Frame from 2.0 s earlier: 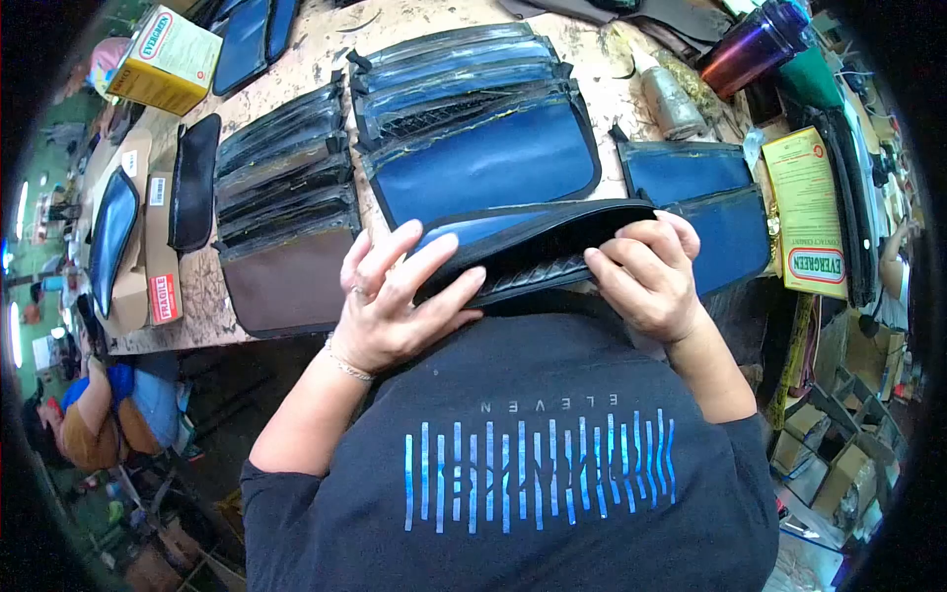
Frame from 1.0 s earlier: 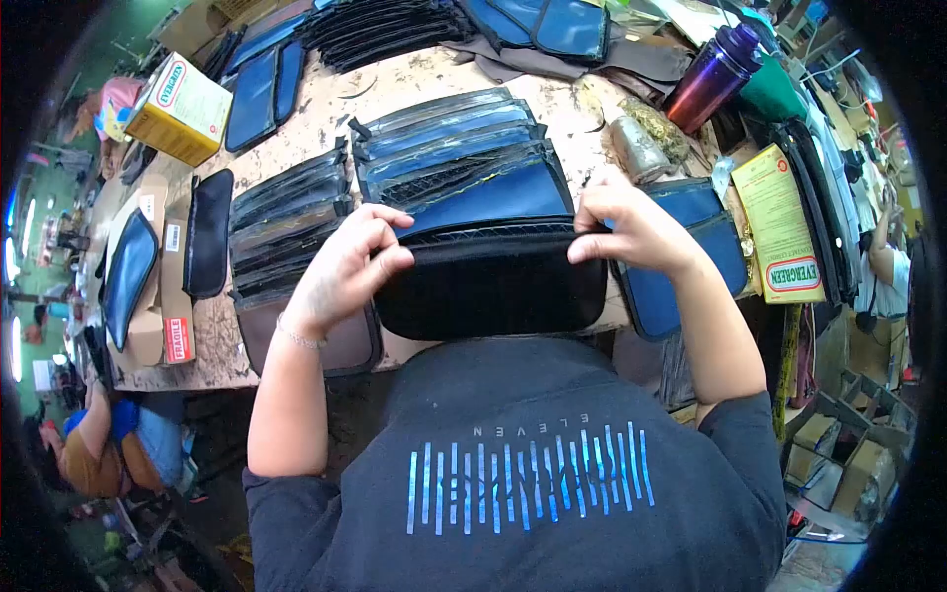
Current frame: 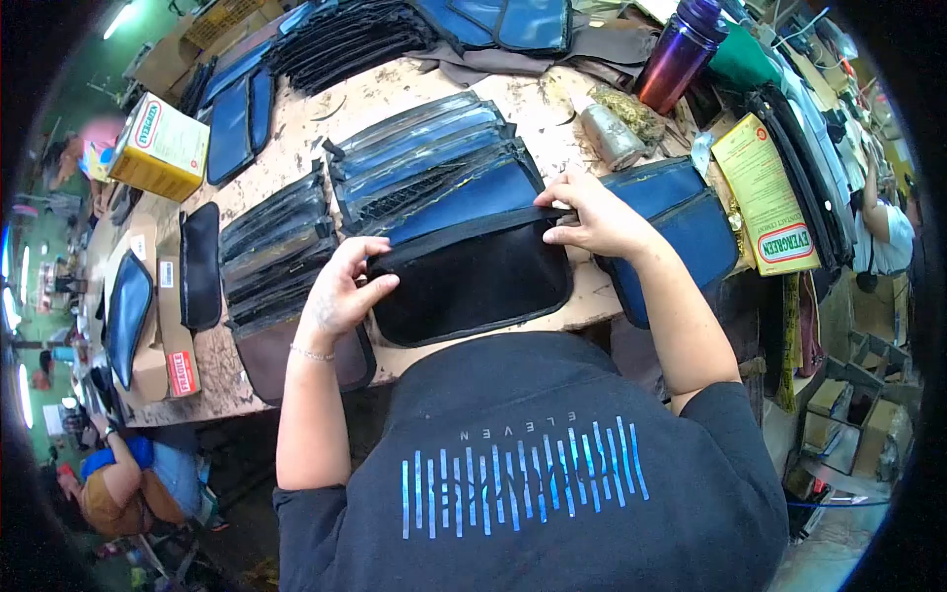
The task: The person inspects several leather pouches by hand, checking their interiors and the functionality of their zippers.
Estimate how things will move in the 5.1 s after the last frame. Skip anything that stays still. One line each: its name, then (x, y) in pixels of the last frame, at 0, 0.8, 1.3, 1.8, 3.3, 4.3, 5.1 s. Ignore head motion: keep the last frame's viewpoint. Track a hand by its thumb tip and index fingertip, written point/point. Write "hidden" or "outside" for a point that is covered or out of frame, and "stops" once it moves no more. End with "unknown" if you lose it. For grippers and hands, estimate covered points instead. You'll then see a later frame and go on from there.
blue and black leather zip pouch: (471, 278) (462, 291) (452, 287) (379, 159) (459, 259) (465, 277) (472, 278)
left hand: (393, 281)/(387, 251) (367, 323)/(336, 279) (367, 316)/(343, 292) (317, 209)/(270, 193) (393, 277)/(376, 265) (402, 259)/(397, 243) (395, 251)/(402, 258)
right hand: (551, 239)/(541, 200) (567, 261)/(544, 222) (560, 251)/(558, 217) (535, 143)/(581, 43) (531, 177)/(521, 159) (501, 222)/(501, 194) (495, 196)/(503, 199)

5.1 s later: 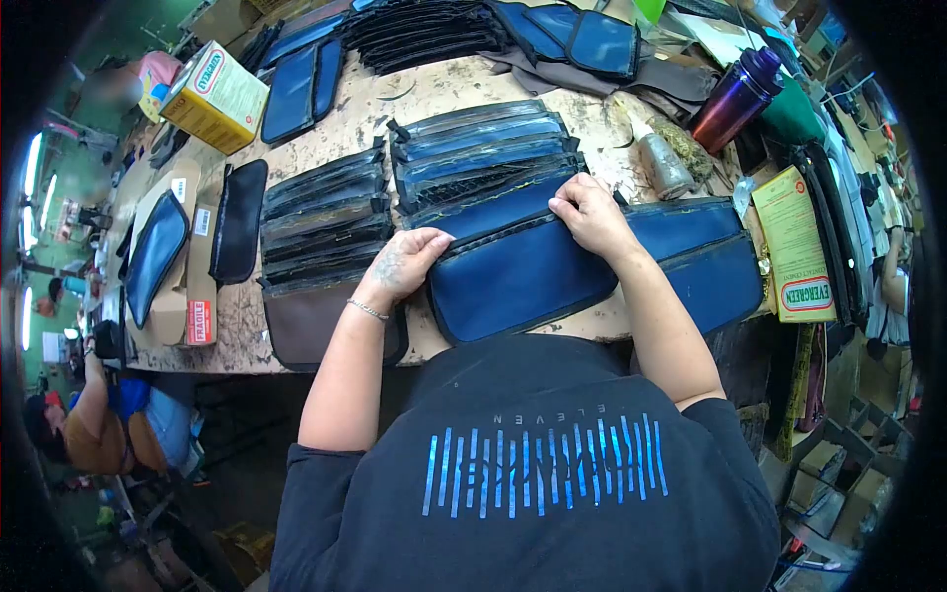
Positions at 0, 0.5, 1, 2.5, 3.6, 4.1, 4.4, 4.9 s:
blue and black leather zip pouch: (518, 277) (520, 279) (551, 140) (601, 37) stops
blue and black woven leather zip pouch: (496, 210) (496, 210) (496, 210) (533, 206) (486, 217) (491, 209) stops
left hand: (450, 238)/(454, 246) (466, 254)/(455, 243) (367, 216)/(374, 178) (526, 214)/(537, 191) (553, 280)/(569, 271) (552, 277)/(575, 264) (566, 284)/(585, 275) (560, 285)/(584, 265)
right hand: (553, 203)/(558, 207) (558, 206)/(564, 207) (649, 98)/(643, 73) (583, 225)/(582, 204) (584, 263)/(566, 226) (602, 267)/(576, 211) (600, 253)/(575, 215) (572, 235)/(564, 213)

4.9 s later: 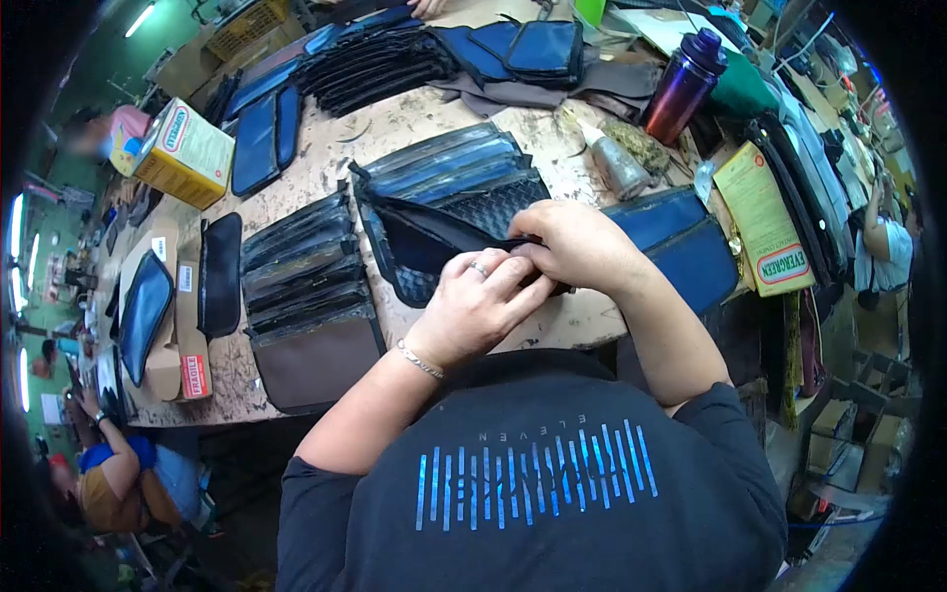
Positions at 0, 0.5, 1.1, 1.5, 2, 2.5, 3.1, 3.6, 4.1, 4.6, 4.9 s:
blue and black woven leather zip pouch: (451, 240) (485, 253) (476, 250) (486, 243) (435, 267) (372, 255) (414, 243) (432, 214) (461, 198) (412, 262) (413, 192)
left hand: (524, 302)/(544, 279) (528, 320)/(523, 318) (494, 317)/(475, 253) (502, 303)/(513, 272) (434, 318)/(458, 301) (420, 306)/(426, 290) (435, 265)/(426, 297) (500, 252)/(457, 248) (403, 276)/(381, 259) (286, 384)/(380, 297) (444, 247)/(427, 225)
right hand: (530, 252)/(520, 232) (549, 227)/(543, 207) (535, 203)/(529, 193) (540, 198)/(531, 184) (509, 197)/(524, 163) (439, 278)/(446, 252) (495, 321)/(466, 231) (511, 255)/(480, 202) (557, 189)/(546, 156) (483, 252)/(455, 233) (457, 160)/(434, 134)

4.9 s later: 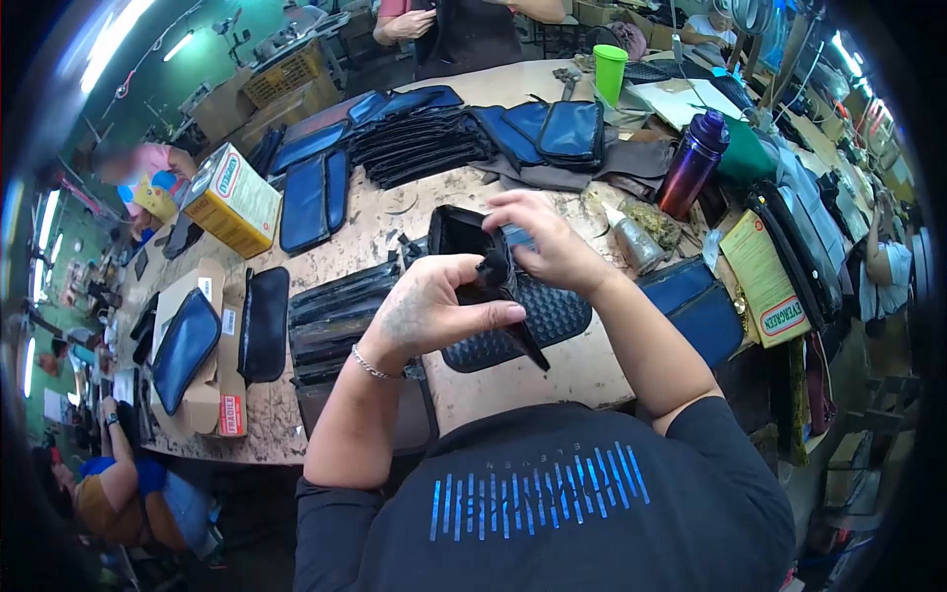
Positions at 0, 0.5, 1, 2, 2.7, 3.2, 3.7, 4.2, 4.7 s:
blue and black woven leather zip pouch: (485, 278) (466, 277) (476, 281) (478, 318) (467, 356) (495, 341) stops
left hand: (512, 324)/(496, 305) (511, 287)/(495, 288) (508, 310)/(500, 291) (494, 302)/(502, 296) (380, 308)/(469, 295) (500, 354)/(463, 328) (502, 357)/(464, 332) (496, 359)/(476, 330) (481, 351)/(465, 328)
right hand: (512, 249)/(496, 227) (519, 309)/(514, 272) (521, 295)/(515, 277) (503, 309)/(500, 266) (495, 343)/(489, 303) (516, 327)/(515, 304) (518, 336)/(514, 314) (519, 341)/(516, 316) (512, 336)/(509, 314)

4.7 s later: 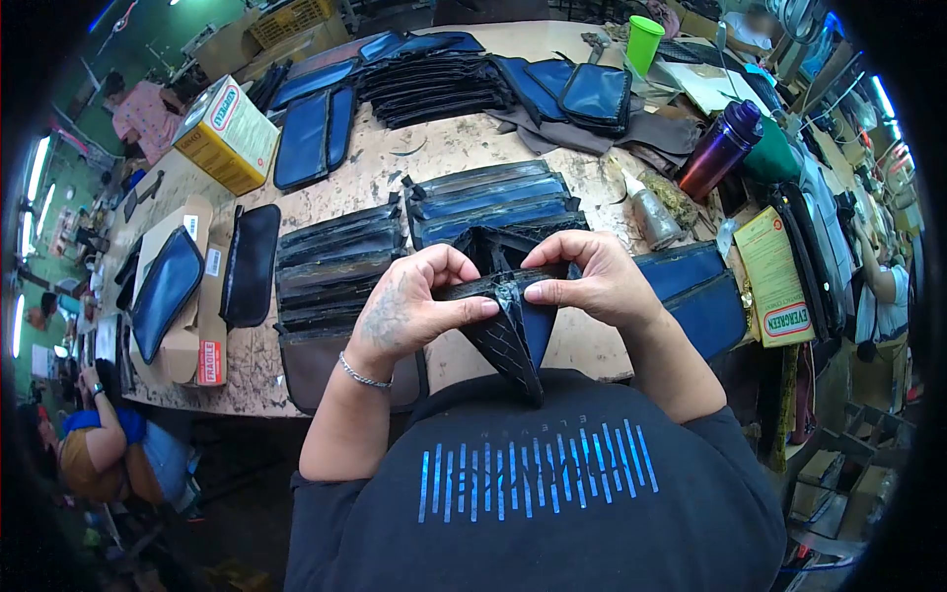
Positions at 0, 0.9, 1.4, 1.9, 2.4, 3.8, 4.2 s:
blue and black woven leather zip pouch: (506, 306) (510, 310) (503, 312) (503, 313) (505, 318) (502, 335) (506, 329)
left hand: (492, 309)/(475, 282) (499, 311)/(492, 287) (485, 284)/(476, 304) (493, 297)/(498, 300) (494, 302)/(495, 308) (515, 357)/(501, 346) (513, 317)/(506, 305)

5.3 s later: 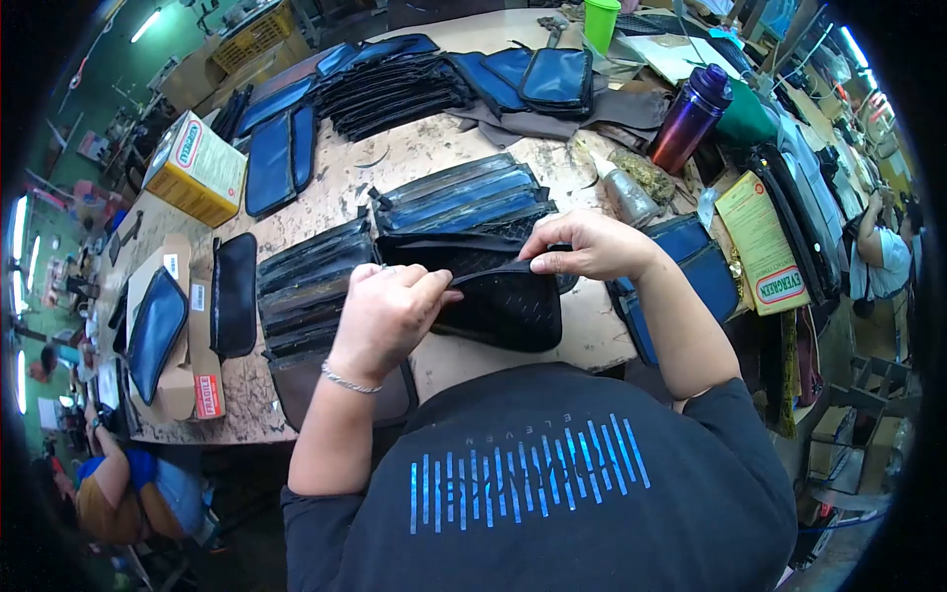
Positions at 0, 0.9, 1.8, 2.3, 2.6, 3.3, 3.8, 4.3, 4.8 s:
blue and black woven leather zip pouch: (481, 289) (468, 276) (470, 274) (468, 270) (469, 271) (489, 275) (490, 281) (517, 283) (504, 300)
left hand: (448, 297)/(445, 281) (519, 302)/(512, 294) (517, 296)/(515, 291) (507, 282)/(506, 274) (508, 278)/(507, 267) (488, 261)/(476, 253) (491, 263)/(483, 237) (439, 214)/(479, 219) (508, 257)/(482, 279)
right hand: (535, 273)/(528, 261) (541, 293)/(537, 282) (544, 286)/(545, 279) (539, 284)/(537, 273) (535, 276)/(534, 267) (541, 237)/(542, 231) (530, 243)/(530, 236) (568, 205)/(563, 205) (527, 245)/(529, 246)

